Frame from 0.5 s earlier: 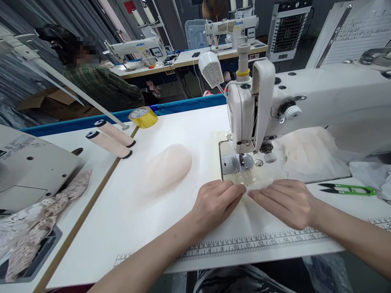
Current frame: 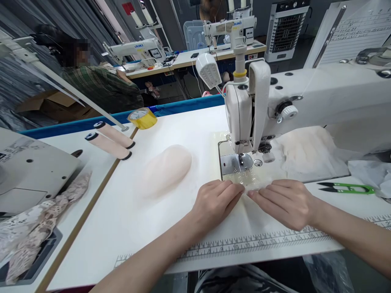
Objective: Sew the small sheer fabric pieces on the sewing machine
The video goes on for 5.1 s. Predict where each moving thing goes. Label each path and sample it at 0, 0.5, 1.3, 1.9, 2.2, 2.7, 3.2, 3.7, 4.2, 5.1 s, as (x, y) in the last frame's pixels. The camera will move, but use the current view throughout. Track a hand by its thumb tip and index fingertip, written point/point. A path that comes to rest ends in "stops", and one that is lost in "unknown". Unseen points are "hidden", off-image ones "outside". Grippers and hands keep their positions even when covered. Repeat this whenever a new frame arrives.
sheer pale pink fabric piece: (247, 191) (255, 212) (246, 181) (245, 174) (245, 174) (245, 173) (247, 174) (251, 172) (247, 168) (244, 170)
left hand: (240, 190)/(243, 192) (253, 208)/(250, 211) (247, 195)/(249, 187) (248, 190)/(244, 175) (248, 187)/(244, 171) (248, 187)/(245, 171) (244, 183)/(245, 172) (242, 170)/(247, 173) (239, 166)/(245, 174) (245, 196)/(247, 178)
right hand: (258, 197)/(253, 197) (263, 203)/(268, 212) (252, 171)/(250, 174) (250, 172)/(248, 160) (251, 169)/(248, 160) (251, 168)/(248, 159) (255, 176)/(252, 171) (253, 173)/(254, 172) (249, 168)/(251, 167) (258, 175)/(251, 180)

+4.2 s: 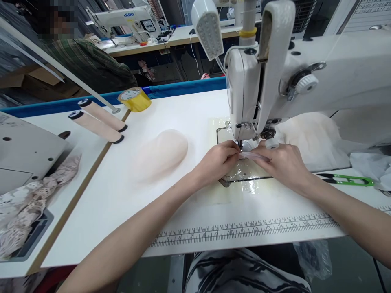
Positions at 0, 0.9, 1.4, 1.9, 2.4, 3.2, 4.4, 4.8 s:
left hand: (238, 153)/(243, 162) (242, 184)/(245, 167) (242, 178)/(243, 159) (241, 175)/(242, 161) (241, 173)/(240, 159) (241, 171)/(242, 157) (244, 174)/(244, 159) (245, 179)/(243, 159)
right hand: (248, 156)/(250, 155) (257, 164)/(250, 169) (254, 159)/(246, 161) (250, 161)/(246, 159) (249, 160)/(244, 154) (245, 162)/(245, 150) (262, 164)/(247, 167) (261, 163)/(246, 159)

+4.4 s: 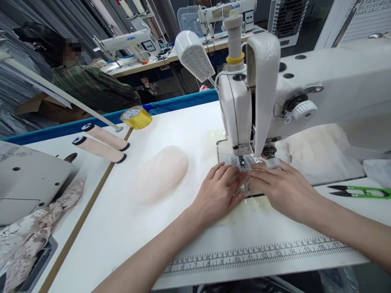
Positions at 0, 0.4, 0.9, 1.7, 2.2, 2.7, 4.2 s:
sheer pale pink fabric piece: (244, 171) (244, 170) (243, 168) (243, 170) (241, 169) (242, 167) (230, 175)
left hand: (248, 192)/(247, 174) (250, 196)/(246, 174) (249, 194)/(246, 173) (239, 188)/(246, 178) (238, 187)/(245, 176) (240, 187)/(245, 174) (220, 183)/(223, 189)
right hand: (266, 180)/(251, 183) (266, 178)/(249, 174) (264, 177)/(249, 172) (255, 180)/(249, 181) (251, 183)/(247, 180) (256, 176)/(244, 171) (253, 188)/(234, 175)

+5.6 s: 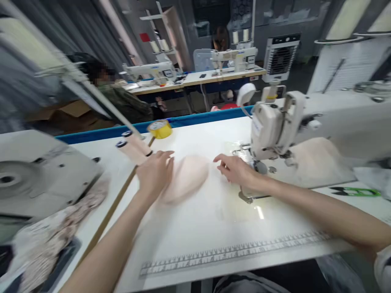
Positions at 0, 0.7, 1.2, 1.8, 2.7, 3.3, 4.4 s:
sheer pale pink fabric piece: hidden (315, 155) (309, 147) (323, 208) (286, 233) (270, 209) (254, 204)
left hand: (172, 159)/(175, 155) (320, 197)/(314, 189) (331, 175)/(328, 165) (330, 181)/(333, 175) (304, 237)/(283, 212) (271, 188)/(267, 205) (243, 175)/(244, 187)
right hand: (220, 169)/(214, 166) (336, 153)/(316, 145) (319, 142)/(312, 144) (353, 211)/(357, 217) (274, 203)/(295, 217) (283, 194)/(278, 195) (267, 190)/(265, 193)

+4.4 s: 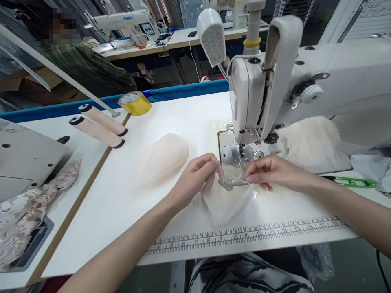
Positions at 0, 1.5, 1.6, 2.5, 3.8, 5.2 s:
sheer pale pink fabric piece: (229, 195) (245, 186) (246, 186) (247, 185) (249, 192) (248, 173)
left hand: (220, 163)/(218, 177) (241, 179)/(242, 180) (241, 179)/(242, 181) (241, 179)/(244, 180) (246, 185)/(245, 188) (246, 181)/(250, 168)
right hand: (245, 181)/(244, 184) (253, 178)/(249, 175) (252, 177)/(249, 173) (254, 179)/(249, 174) (261, 187)/(255, 191) (257, 168)/(248, 160)

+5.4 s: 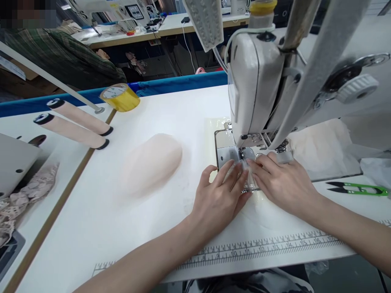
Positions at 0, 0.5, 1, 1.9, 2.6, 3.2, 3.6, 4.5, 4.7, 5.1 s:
sheer pale pink fabric piece: (249, 177) (249, 174) (248, 170) (252, 174) (250, 175) (247, 173) (247, 168) stops
left hand: (248, 189)/(251, 172) (248, 184)/(249, 168) (247, 182)/(249, 166) (240, 182)/(239, 185) (246, 177)/(239, 191) (241, 196)/(251, 185) (240, 179)/(249, 169) (242, 182)/(249, 172) (244, 190)/(250, 175) (243, 181)/(246, 167)
right hand: (257, 172)/(250, 160) (256, 169)/(250, 157) (257, 167)/(251, 158) (266, 182)/(267, 190) (264, 172)/(252, 170) (262, 180)/(255, 187) (260, 170)/(251, 172) (256, 173)/(250, 175) (258, 173)/(250, 176) (255, 166)/(248, 166)

